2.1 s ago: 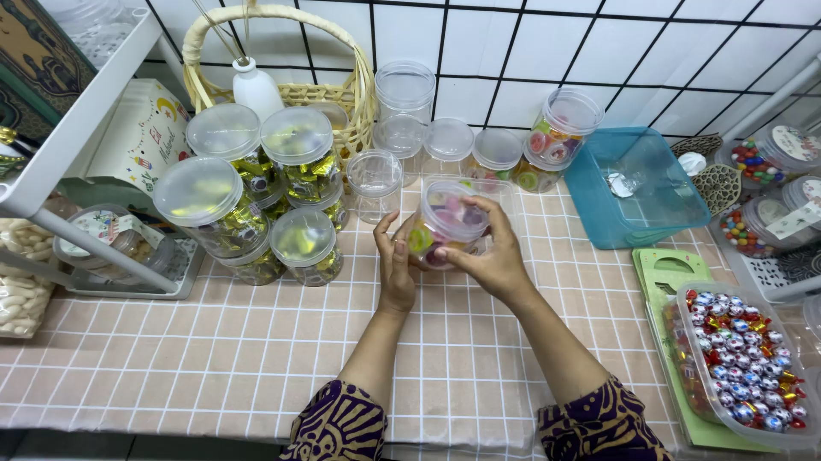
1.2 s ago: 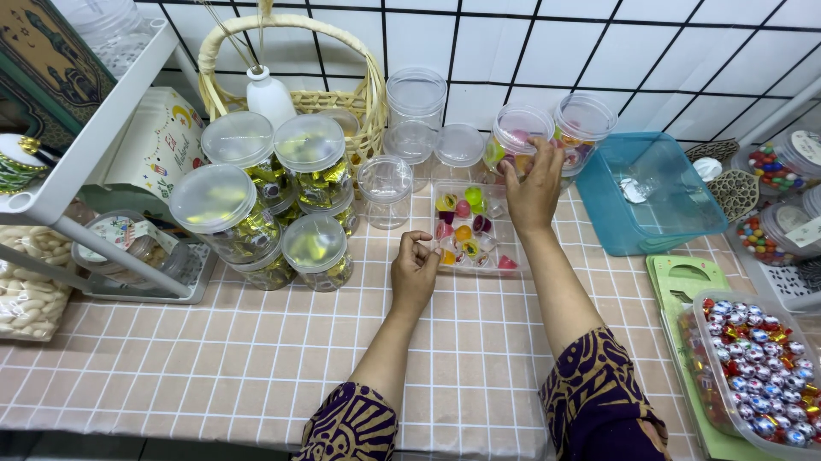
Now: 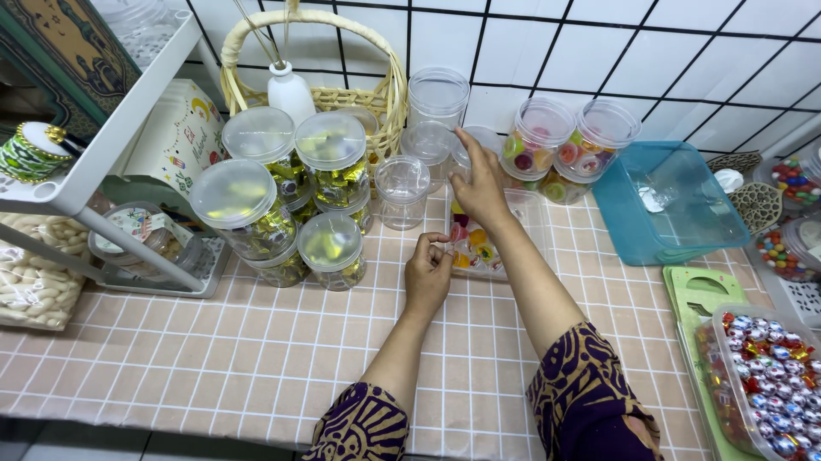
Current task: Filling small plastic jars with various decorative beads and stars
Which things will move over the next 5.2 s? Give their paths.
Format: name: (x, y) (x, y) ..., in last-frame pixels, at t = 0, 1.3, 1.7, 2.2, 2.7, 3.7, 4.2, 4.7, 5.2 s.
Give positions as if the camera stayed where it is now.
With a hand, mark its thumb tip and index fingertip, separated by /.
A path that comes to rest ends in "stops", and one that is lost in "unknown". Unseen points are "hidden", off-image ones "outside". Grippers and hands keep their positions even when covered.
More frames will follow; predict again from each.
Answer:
tall clear plastic jar: (403, 193) (489, 130) (492, 122) stops
translucent screw lid of tall jar: (403, 177) (497, 107) (501, 94) stops
left hand: (449, 255)/(447, 243) (449, 255)/(448, 243) (449, 255)/(448, 244) (447, 256)/(453, 250) (444, 251)/(447, 240) (445, 249)/(446, 239) (451, 251)/(447, 238) (447, 252)/(441, 245) (483, 296)/(480, 241)
right hand: (450, 178)/(456, 131) (487, 140)/(524, 112) (495, 142)/(516, 120) (525, 197)/(532, 195) (526, 213)/(535, 182) unknown

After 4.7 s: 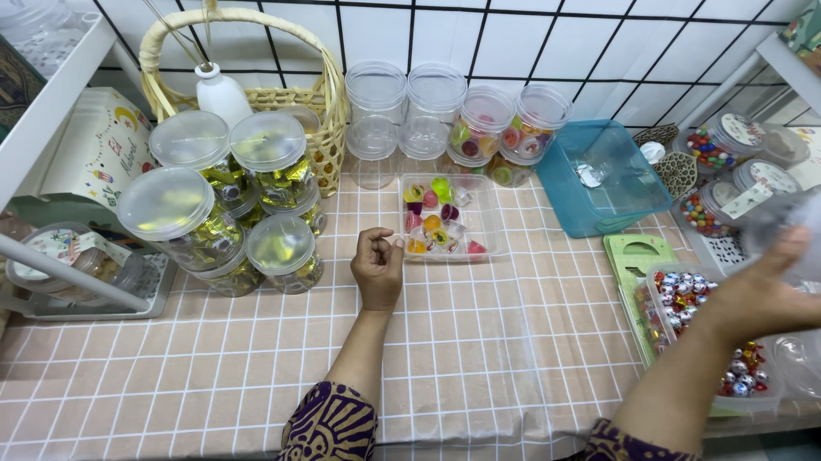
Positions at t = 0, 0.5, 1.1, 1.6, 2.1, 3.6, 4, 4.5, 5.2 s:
short clear lidded jar: hidden (450, 255) (410, 237) (407, 236) (408, 238) (405, 235) stops
clear tub of shiny foil balls: (699, 330) (699, 330) (710, 338) (702, 337) (698, 331) (567, 294) (561, 285) (560, 288) (546, 241)
left hand: (400, 242)/(394, 236) (437, 280)/(432, 228) (385, 256)/(418, 234) (384, 256)/(417, 235) (384, 256)/(415, 232) (384, 254)/(400, 226) (383, 254)/(400, 224) (377, 251)/(414, 229) (378, 252)/(399, 217)

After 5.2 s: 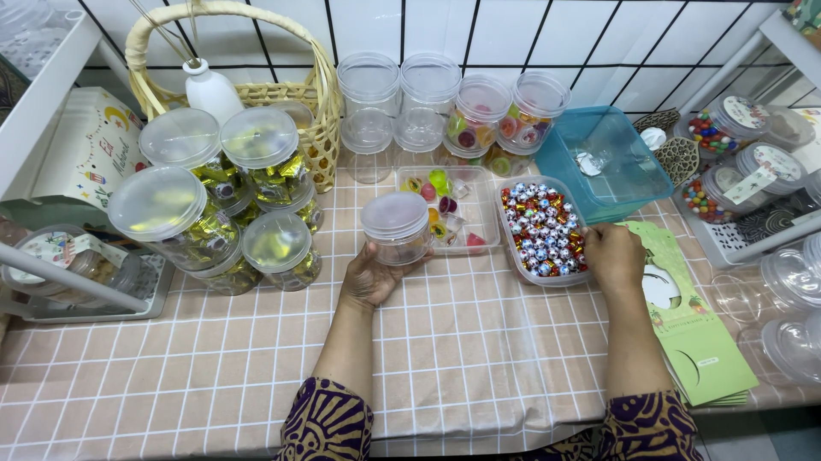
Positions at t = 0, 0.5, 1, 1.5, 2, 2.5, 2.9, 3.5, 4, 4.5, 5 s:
short clear lidded jar: (396, 228) (395, 228) (393, 227) (409, 238) (453, 268) (469, 262) (466, 267) (462, 282) (461, 276) (459, 282) (449, 299)
clear tub of shiny foil balls: (544, 230) (538, 215) stops
left hand: (374, 246)/(395, 210) (373, 245)/(399, 214) (370, 247)/(400, 217) (380, 253)/(414, 219) (439, 282)/(447, 227) (463, 299)/(456, 228) (461, 294)/(458, 234) (444, 266)/(468, 254) (454, 286)/(460, 239) (449, 283)/(462, 251) (383, 235)/(401, 233)
right hand: (586, 234)/(585, 237) (587, 214)/(591, 220) (603, 206)/(607, 194) (597, 207)/(610, 189) (452, 318)/(462, 242) (485, 280)/(486, 224) (473, 296)/(488, 232) (453, 320)/(477, 251) (457, 311)/(473, 248) (455, 318)/(469, 250) (447, 333)/(430, 279)

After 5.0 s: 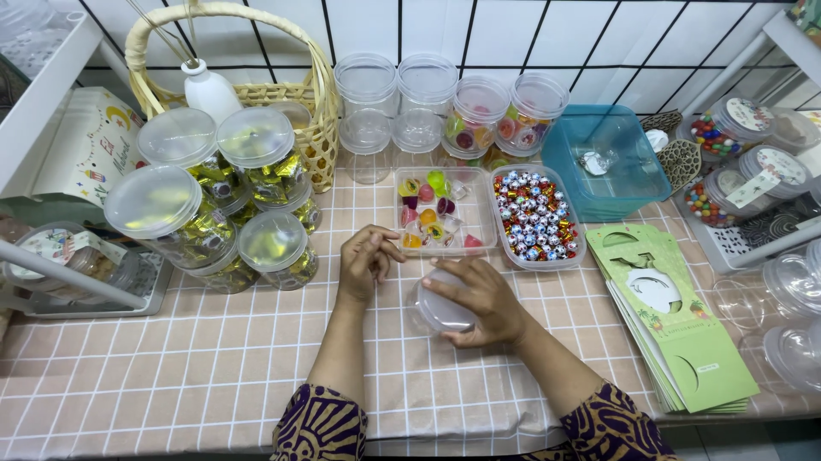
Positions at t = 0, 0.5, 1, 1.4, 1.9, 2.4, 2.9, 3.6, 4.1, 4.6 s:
tall clear plastic jar: (423, 104) (423, 104) (422, 104) (413, 210) (399, 246) (401, 232) (384, 229) (367, 207) (411, 221) (419, 225)
translucent screw lid of tall jar: (427, 77) (427, 77) (427, 77) (447, 206) (430, 252) (438, 230) (447, 226) (456, 230) stops
short clear lidded jar: (443, 302) (427, 308) stops
left hand: (379, 237)/(397, 236) (403, 239)/(400, 232) (379, 234)/(380, 230) (367, 238)/(364, 197) (390, 249)/(371, 200) (396, 253)/(365, 201) (350, 231)/(345, 197) (382, 241)/(354, 210) (429, 264)/(387, 214) (433, 269)/(388, 214)
right hand: (440, 337)/(424, 282) (435, 217)/(438, 176) (409, 104)/(448, 84) (439, 225)/(469, 167) (428, 283)/(426, 214) (432, 254)/(446, 197) (439, 256)/(452, 221) (512, 212)/(517, 196) (522, 230)/(520, 207) (528, 222)/(525, 207)

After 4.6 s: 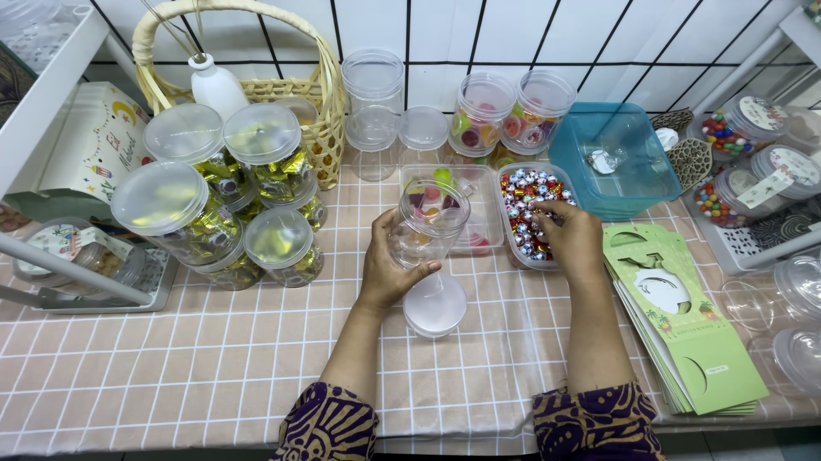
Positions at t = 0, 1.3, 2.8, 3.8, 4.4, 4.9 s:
small foil-wrapped ball: (535, 214) (478, 216) hidden hidden hidden hidden
small foil-wrapped ball: hidden hidden hidden hidden (551, 218) (461, 237)
right hand: (536, 220)/(534, 204) (474, 226)/(465, 223) (541, 210)/(542, 196) (545, 231)/(552, 213) (552, 220)/(548, 200) (470, 243)/(465, 215)

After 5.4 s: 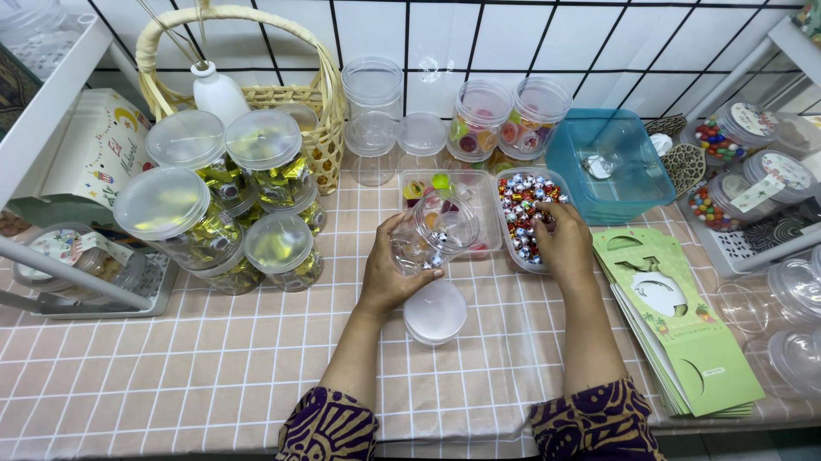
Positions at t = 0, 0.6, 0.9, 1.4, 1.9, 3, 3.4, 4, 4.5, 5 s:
tall clear plastic jar: (434, 233) (433, 233) (433, 233) (433, 232) (433, 232) (437, 242) (435, 243) (433, 242) (429, 240) (414, 223)
small foil-wrapped ball: hidden hidden hidden hidden (528, 224) (471, 227) (475, 234) (480, 235) (448, 241) hidden
left hand: (445, 274)/(401, 211) (445, 274)/(401, 212) (444, 274)/(401, 212) (445, 275)/(402, 211) (444, 275)/(401, 212) (445, 268)/(417, 216) (434, 261)/(411, 217) (433, 260)/(412, 219) (431, 259)/(408, 216) (431, 258)/(381, 211)
right hand: (534, 223)/(535, 205) (533, 236)/(523, 225) (529, 227)/(519, 215) (540, 218)/(534, 203) (532, 236)/(522, 220) (469, 241)/(467, 230) (475, 242)/(477, 235) (480, 243)/(481, 237) (452, 254)/(444, 243) (533, 212)/(532, 190)

